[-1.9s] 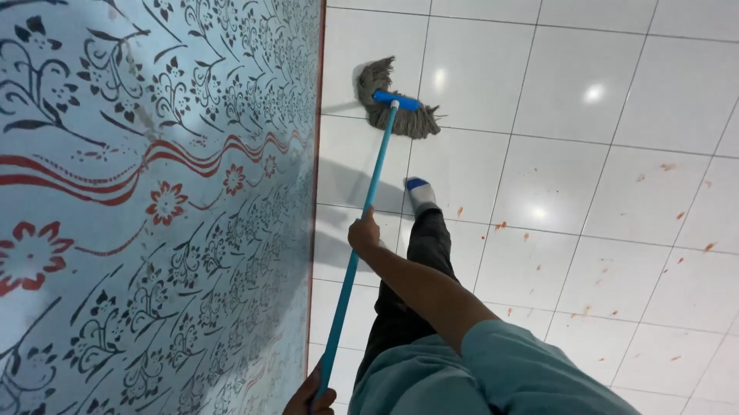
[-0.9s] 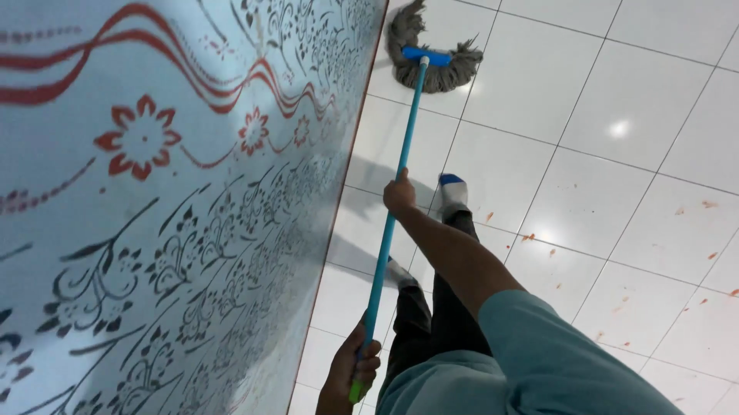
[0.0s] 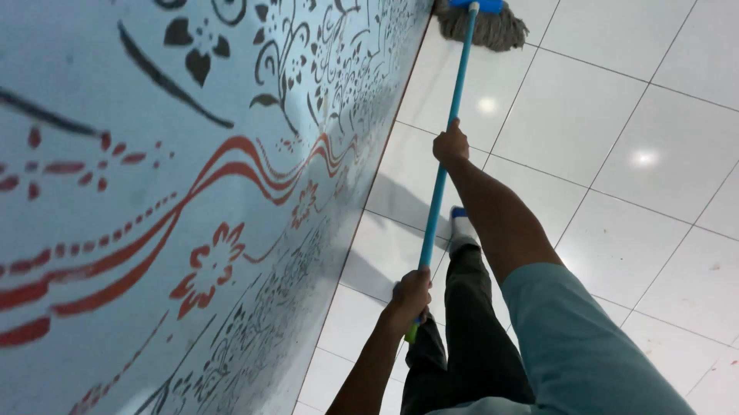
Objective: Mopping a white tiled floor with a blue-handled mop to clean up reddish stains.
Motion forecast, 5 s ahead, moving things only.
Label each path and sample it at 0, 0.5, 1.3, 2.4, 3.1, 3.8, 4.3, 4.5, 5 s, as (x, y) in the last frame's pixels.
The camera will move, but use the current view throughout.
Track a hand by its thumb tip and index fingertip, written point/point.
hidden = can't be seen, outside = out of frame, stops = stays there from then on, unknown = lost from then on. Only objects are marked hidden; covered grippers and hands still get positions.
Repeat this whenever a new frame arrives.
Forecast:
blue-handled string mop: (456, 101) (419, 170) (579, 226) (641, 182) (657, 182) outside outside outside outside
left hand: (429, 272)/(431, 286) (371, 315)/(376, 337) (475, 344)/(461, 366) (503, 261)/(476, 282) (479, 217)/(459, 231) outside outside outside outside
right hand: (442, 135)/(457, 122) (405, 188)/(422, 174) (531, 226)/(550, 220) (560, 176)/(571, 183) (600, 172)/(604, 180) outside outside outside outside

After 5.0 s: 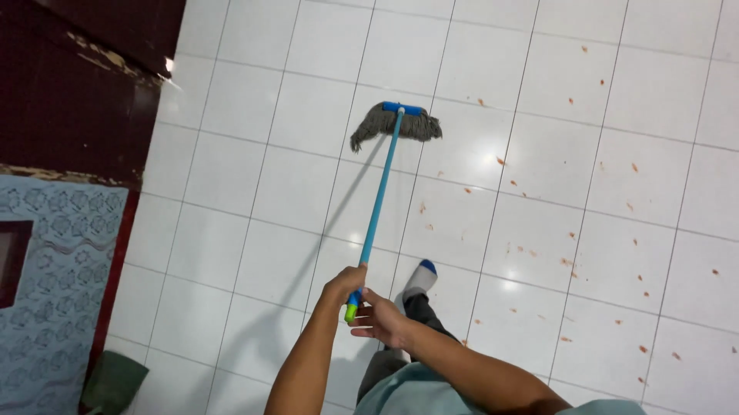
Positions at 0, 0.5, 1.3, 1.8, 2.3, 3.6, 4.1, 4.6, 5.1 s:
blue-handled string mop: (381, 194) (425, 120) outside outside outside outside outside outside outside
left hand: (365, 262)/(364, 282) (433, 170)/(418, 174) outside outside outside (562, 38)/(563, 56) outside outside (547, 25)/(534, 23)
right hand: (368, 286)/(353, 296) (422, 197)/(415, 205) outside outside outside (621, 72)/(614, 74) outside outside (569, 45)/(568, 50)

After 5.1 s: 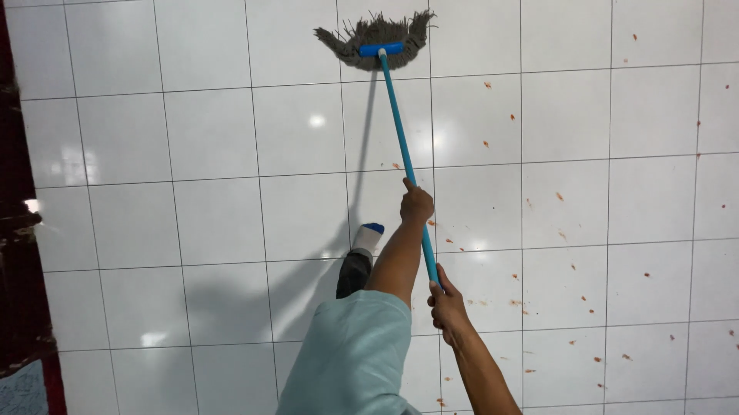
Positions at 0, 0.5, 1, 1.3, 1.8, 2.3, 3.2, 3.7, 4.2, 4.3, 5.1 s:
blue-handled string mop: (406, 158) (429, 188) (431, 45) (430, 33) (425, 160) (448, 275) (392, 92) (379, 197) (404, 330) (410, 323) (383, 126)
left hand: (419, 188)/(406, 178) (440, 224)/(424, 212) (437, 91)/(424, 84) (437, 80)/(425, 76) (436, 196)/(420, 185) (484, 326)/(457, 293) (420, 140)/(401, 123) (407, 238)/(388, 214) (436, 357)/(411, 321) (438, 352)/(414, 318) (411, 172)/(391, 152)
right hand: (435, 280)/(439, 264) (458, 324)/(461, 307) (447, 154)/(453, 148) (445, 137)/(451, 132) (446, 293)/(451, 276) outside (438, 203)/(441, 191) (423, 342)/(426, 319) outside outside (427, 255)/(429, 236)

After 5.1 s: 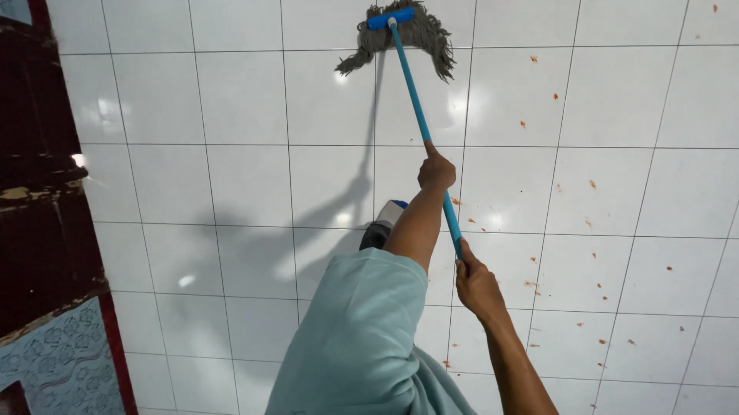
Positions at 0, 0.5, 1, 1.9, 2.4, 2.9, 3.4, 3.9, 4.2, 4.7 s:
blue-handled string mop: (423, 127) (426, 247) (455, 355) (474, 163) (485, 291) (499, 312) (508, 152) (495, 200) (497, 286) (502, 320)
left hand: (444, 169)/(426, 147) (447, 279)/(427, 250) (474, 380)/(455, 346) (479, 192)/(466, 169) (498, 325)/(481, 292) (514, 351)/(494, 314) (508, 195)/(494, 166) (501, 240)/(489, 207) (522, 334)/(516, 314) (547, 351)/(522, 352)
right hand: (456, 265)/(459, 244) (468, 393)/(467, 363) outside (494, 300)/(498, 279) outside outside (529, 294)/(528, 276) (514, 351)/(518, 326) outside outside

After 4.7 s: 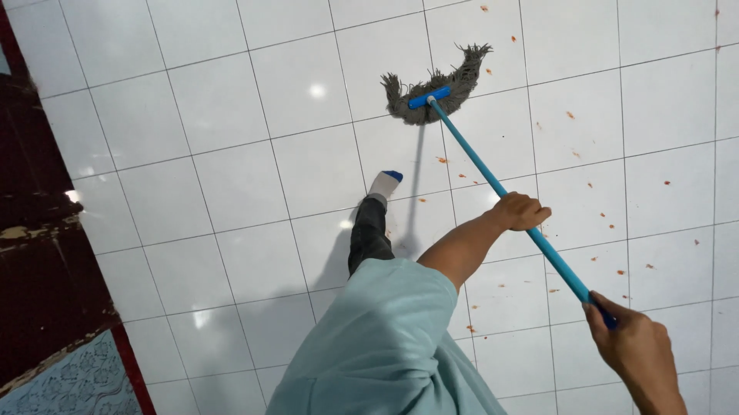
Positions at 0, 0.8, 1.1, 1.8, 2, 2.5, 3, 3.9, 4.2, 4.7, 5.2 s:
blue-handled string mop: (494, 182) (397, 69) outside (446, 142) (477, 192) (467, 104) outside (482, 235) (475, 250) (459, 233) (456, 276)
left hand: (547, 208)/(524, 218) (448, 100)/(436, 113) (408, 34)/(408, 39) (485, 175)/(471, 191) (524, 228)/(504, 241) (512, 141)/(494, 161) outside/(446, 10) (512, 255)/(496, 263) (494, 256)/(484, 242) (473, 246)/(454, 223) (468, 283)/(453, 262)
right hand: (590, 306)/(593, 301) (454, 177)/(455, 161) (403, 87)/(409, 75) (505, 280)/(506, 262) (548, 344)/(554, 331) (537, 233)/(541, 230) (473, 39)/(476, 37) (549, 384)/(547, 359) (541, 412)/(541, 383) (505, 371)/(501, 346) outside/(499, 397)

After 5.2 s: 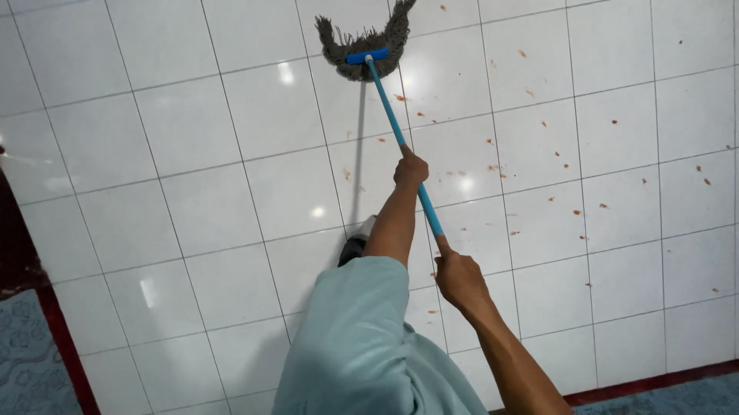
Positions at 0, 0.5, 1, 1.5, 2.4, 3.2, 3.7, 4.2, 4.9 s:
blue-handled string mop: (398, 135) (442, 261) (432, 166) (419, 76) (436, 290) (363, 105) (362, 176) (376, 274) (335, 110)
left hand: (417, 168)/(403, 152) (467, 288)/(444, 259) (448, 202)/(431, 178) (432, 119)/(421, 103) (464, 308)/(453, 280) (394, 130)/(389, 122) (390, 191)/(388, 183) (409, 287)/(405, 274) (364, 136)/(364, 133)
right hand: (441, 261)/(440, 241) outside/(510, 389) (477, 300)/(479, 276) (449, 192)/(452, 175) outside (414, 200)/(421, 189) (420, 296)/(426, 273) outside/(461, 392) (370, 214)/(380, 195)

